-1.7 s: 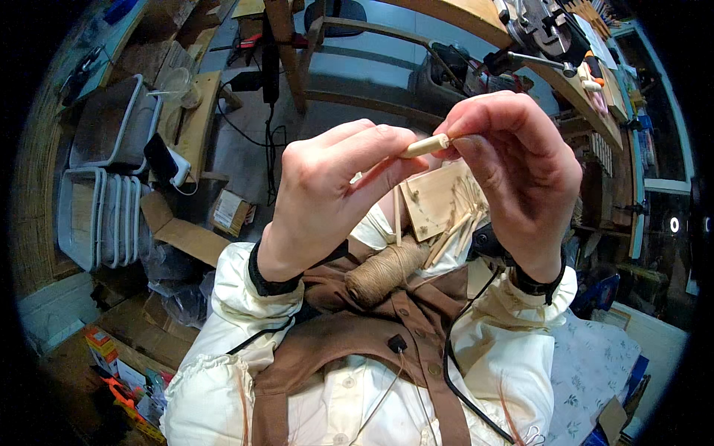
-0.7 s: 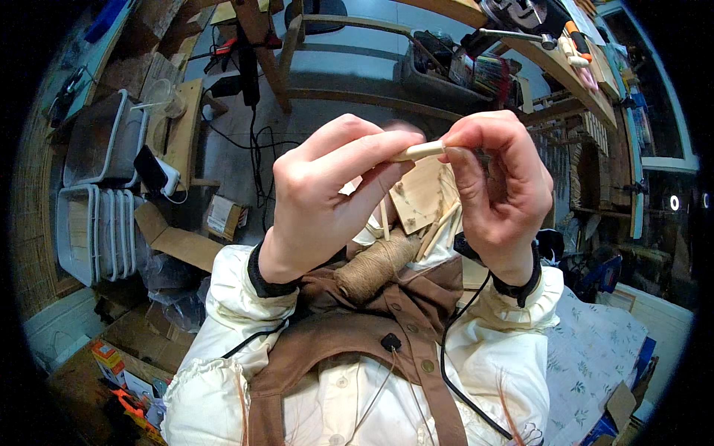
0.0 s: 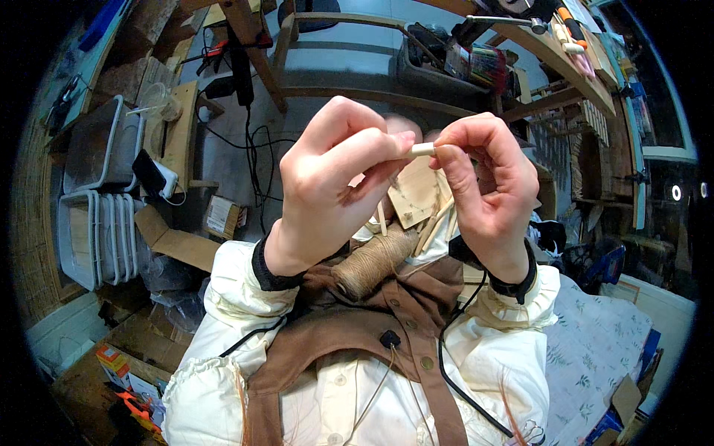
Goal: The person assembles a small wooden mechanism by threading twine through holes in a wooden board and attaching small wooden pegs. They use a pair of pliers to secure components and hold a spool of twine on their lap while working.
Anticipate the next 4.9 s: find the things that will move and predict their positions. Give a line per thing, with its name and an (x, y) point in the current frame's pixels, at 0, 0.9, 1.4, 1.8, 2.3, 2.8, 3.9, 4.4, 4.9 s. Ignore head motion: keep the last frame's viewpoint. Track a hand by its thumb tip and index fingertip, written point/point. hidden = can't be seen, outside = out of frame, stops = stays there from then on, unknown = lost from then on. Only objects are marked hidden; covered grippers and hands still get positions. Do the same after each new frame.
light wooden peg: (417, 149) (425, 152) (430, 151) (435, 158) (431, 158) (430, 164) (440, 179) (437, 175) (442, 183)
left hand: (402, 159)/(411, 134) (413, 164)/(413, 145) (416, 163)/(418, 145) (414, 167)/(425, 154) (414, 168)/(417, 152) (410, 169)/(410, 158) (416, 186)/(436, 166) (418, 181)/(418, 168) (410, 190)/(433, 176)
right hand: (438, 151)/(447, 143) (446, 149)/(455, 145) (451, 151)/(460, 148) (449, 158)/(453, 157) (458, 162)/(463, 154) (456, 173)/(462, 161) (456, 185)/(454, 180) (458, 184)/(467, 176) (457, 190)/(456, 185)

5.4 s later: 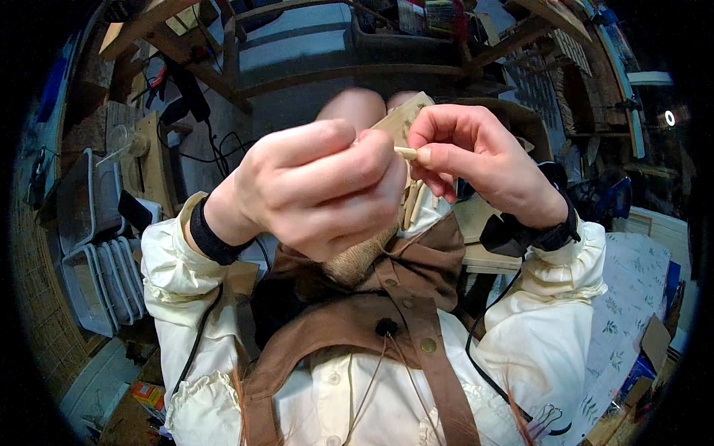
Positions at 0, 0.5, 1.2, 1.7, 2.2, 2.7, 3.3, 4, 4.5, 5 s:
light wooden peg: (404, 153) (412, 123) outside hidden hidden hidden hidden hidden hidden hidden
light wooden dowel: hidden outside outside outside (164, 56) (171, 107) (173, 115) (173, 120) (256, 122) (308, 147)
tiny metal screw eye: hidden hidden hidden hidden hidden hidden hidden outside (297, 94) (349, 106)
left hand: (367, 171)/(399, 160) (381, 138)/(396, 113) outside outside (206, 66)/(191, 55) (208, 119)/(200, 99) (207, 127)/(202, 107) (209, 127)/(208, 108) (272, 140)/(272, 111) (298, 154)/(332, 114)
right hand: (422, 152)/(417, 160) (432, 127)/(434, 119) outside outside outside outside outside outside (309, 88)/(303, 71) (364, 115)/(359, 100)

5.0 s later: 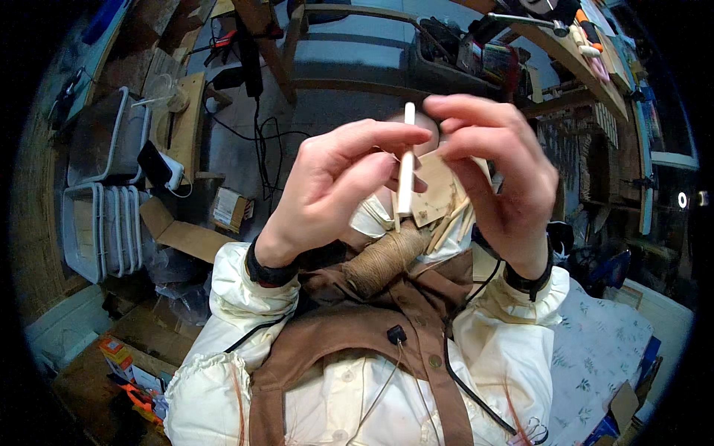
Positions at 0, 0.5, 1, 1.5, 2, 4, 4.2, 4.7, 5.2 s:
light wooden dowel: (407, 162) (435, 158) (446, 167) (448, 170) (453, 173) (463, 186) stops
tiny metal screw eye: (448, 138) (475, 160) (480, 169) (481, 173) (488, 175) (483, 188) (483, 187) (480, 190) (464, 160)
left hand: (380, 163)/(418, 137) (408, 163)/(414, 151) (414, 172)/(418, 160) (413, 172)/(418, 162) (423, 179)/(437, 161) (444, 188)/(459, 173) (443, 189)/(456, 170) (442, 191)/(456, 172) (437, 191)/(456, 173)
right hand: (451, 149)/(456, 136) (491, 175)/(492, 158) (490, 176)/(496, 163) (490, 178)/(495, 165) (494, 180)/(503, 171) (494, 189)/(493, 185) (496, 191)/(496, 182) (488, 194)/(495, 189) (487, 191)/(493, 186)

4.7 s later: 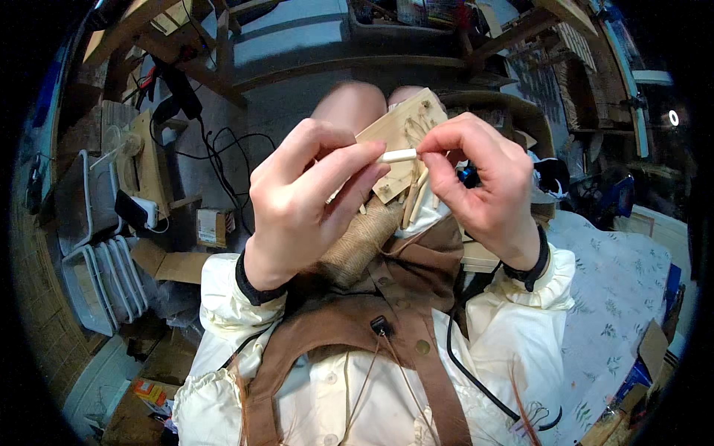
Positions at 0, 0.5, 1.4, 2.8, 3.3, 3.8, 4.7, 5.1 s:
light wooden dowel: (395, 156) (398, 150) (291, 105) (261, 131) (325, 145) (343, 156) (362, 151) (364, 151)
black-handled needle-nose pliers: hidden hidden hidden (264, 105) (457, 128) (485, 176) (486, 184) (488, 186)
tiny metal screw eye: (418, 153) (385, 124) (316, 74) (245, 47) (380, 97) (410, 108) (414, 114) hidden
left hand: (374, 167)/(380, 142) (369, 167)/(379, 143) (301, 115)/(287, 113) (245, 119)/(284, 123) (317, 187)/(342, 151) (337, 184)/(341, 141) (345, 172)/(354, 138) (349, 181)/(354, 139)
right hand: (431, 155)/(435, 147) (430, 152)/(435, 144) outside (343, 148)/(316, 60) (439, 187)/(446, 100) (469, 220)/(486, 148) (470, 217)/(487, 152) (473, 219)/(492, 158)

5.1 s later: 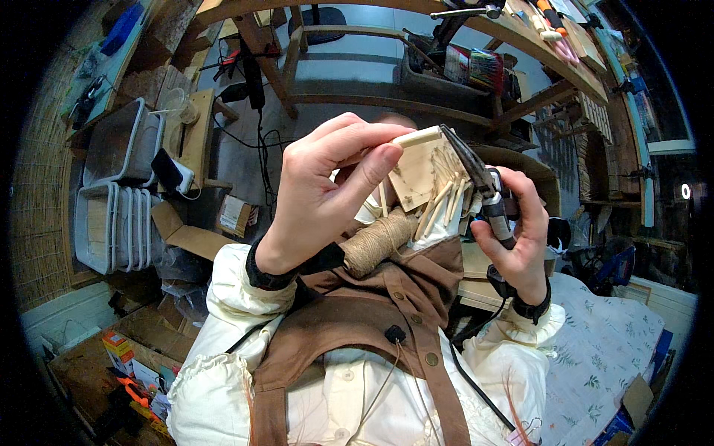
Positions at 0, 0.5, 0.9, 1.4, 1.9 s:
light wooden dowel: (408, 140) (405, 153) (418, 153) (422, 155) (425, 155)
black-handled needle-nose pliers: (488, 190) (484, 198) (487, 200) stops
left hand: (396, 155)/(402, 134) (400, 163)/(403, 144) (411, 167)/(416, 152) stops
right hand: (474, 220)/(493, 172) (473, 229)/(491, 184) (474, 233)/(493, 191) stops

